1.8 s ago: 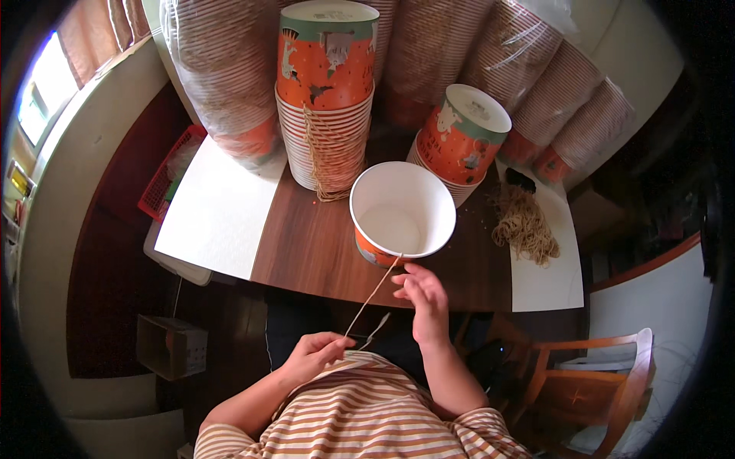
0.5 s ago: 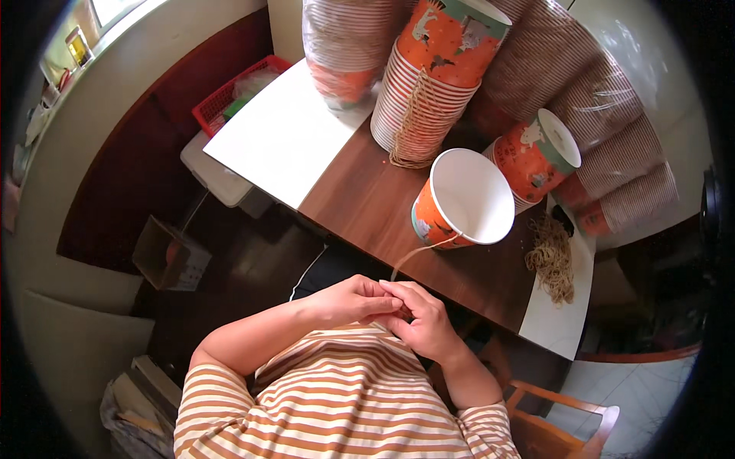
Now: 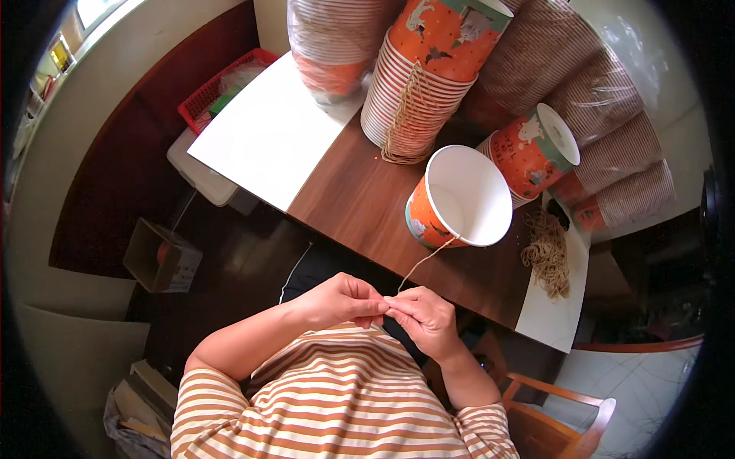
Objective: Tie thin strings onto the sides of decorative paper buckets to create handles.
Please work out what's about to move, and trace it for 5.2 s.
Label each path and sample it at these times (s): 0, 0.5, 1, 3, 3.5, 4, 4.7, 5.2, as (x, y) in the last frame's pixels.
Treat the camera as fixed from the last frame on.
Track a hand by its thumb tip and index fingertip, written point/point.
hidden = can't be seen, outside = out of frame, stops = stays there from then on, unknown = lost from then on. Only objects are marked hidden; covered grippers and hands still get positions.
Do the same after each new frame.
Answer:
orange paper bucket: (459, 199) (459, 199) (459, 199) (452, 213) (451, 222) (464, 231) (465, 241) (463, 241)
thin beige string: (411, 270) (410, 267) (416, 262) (459, 266) (460, 274) (477, 254) (500, 226) (499, 226)
left hand: (385, 303)/(385, 314) (384, 301)/(386, 309) (390, 307)/(388, 303) (447, 168)/(447, 163) (446, 176)/(440, 174) (432, 189)/(436, 180) (415, 203)/(418, 204) (415, 203)/(418, 204)
right hand: (392, 310)/(391, 299) (397, 307)/(401, 300) (401, 307)/(405, 300) (493, 219)/(495, 216) (491, 216)/(494, 217) (496, 209)/(497, 207) (443, 210)/(445, 211) (442, 208)/(442, 206)

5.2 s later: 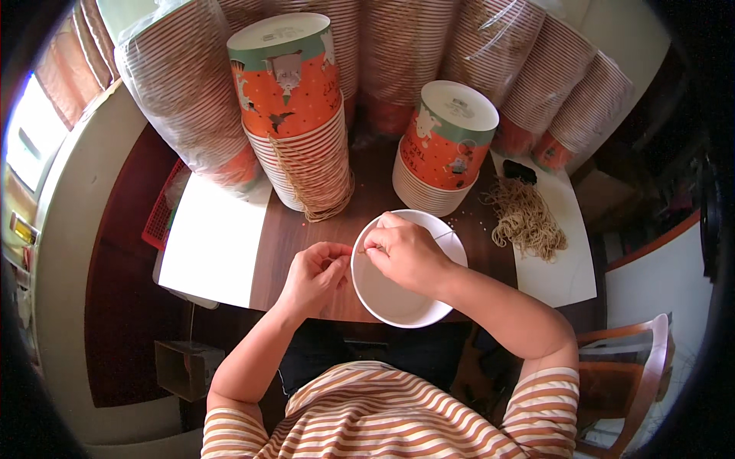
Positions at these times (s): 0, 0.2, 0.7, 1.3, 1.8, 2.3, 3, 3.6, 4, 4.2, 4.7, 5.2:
orange paper bucket: (408, 271) (408, 271) (409, 271) (410, 272) (409, 271) (412, 265) (415, 259) (425, 264) (419, 262) stops
thin beige string: (439, 238) (439, 237) (438, 238) (436, 239) (435, 239) (354, 276) (382, 288) (437, 225) (375, 263) (395, 257) (392, 259) (410, 252)
left hand: (346, 257)/(351, 254) (346, 255)/(350, 252) (347, 262)/(351, 252) (348, 262)/(352, 250) (348, 260)/(352, 247) (338, 276)/(343, 281) (349, 280)/(355, 284) (376, 273)/(378, 275) (370, 281)/(376, 282) (369, 280)/(376, 281) (365, 290)/(371, 287) (367, 304)/(367, 297)
right hand: (371, 250)/(371, 248) (370, 251)/(372, 249) (367, 250)/(375, 251) (367, 252)/(376, 253) (364, 250)/(370, 252) (365, 321)/(374, 276) (404, 289)/(414, 280) (367, 274)/(364, 270) (392, 272)/(390, 264) (395, 290)/(394, 281) (405, 294)/(406, 287) (395, 304)/(394, 301)

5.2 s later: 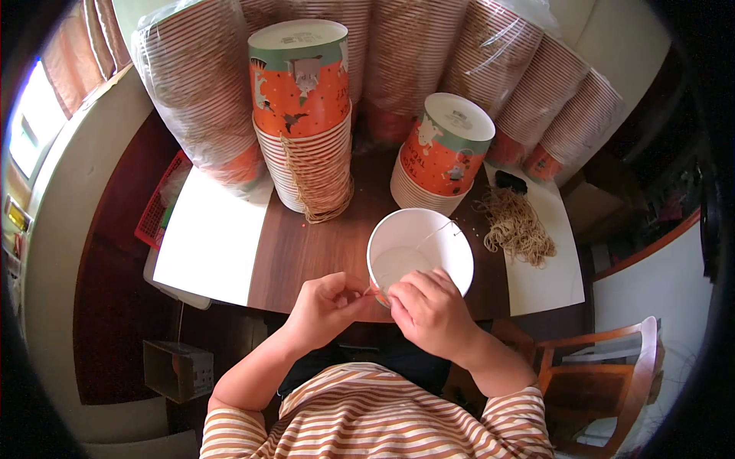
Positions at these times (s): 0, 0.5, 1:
orange paper bucket: (419, 259) (398, 253) (363, 249)
thin beige string: (411, 251) (364, 295) (344, 251)
left hand: (369, 300)/(368, 294) (364, 310)/(364, 305) (357, 311)/(354, 309)
right hand: (396, 300)/(397, 296) (390, 318)/(390, 309) (375, 312)/(367, 309)

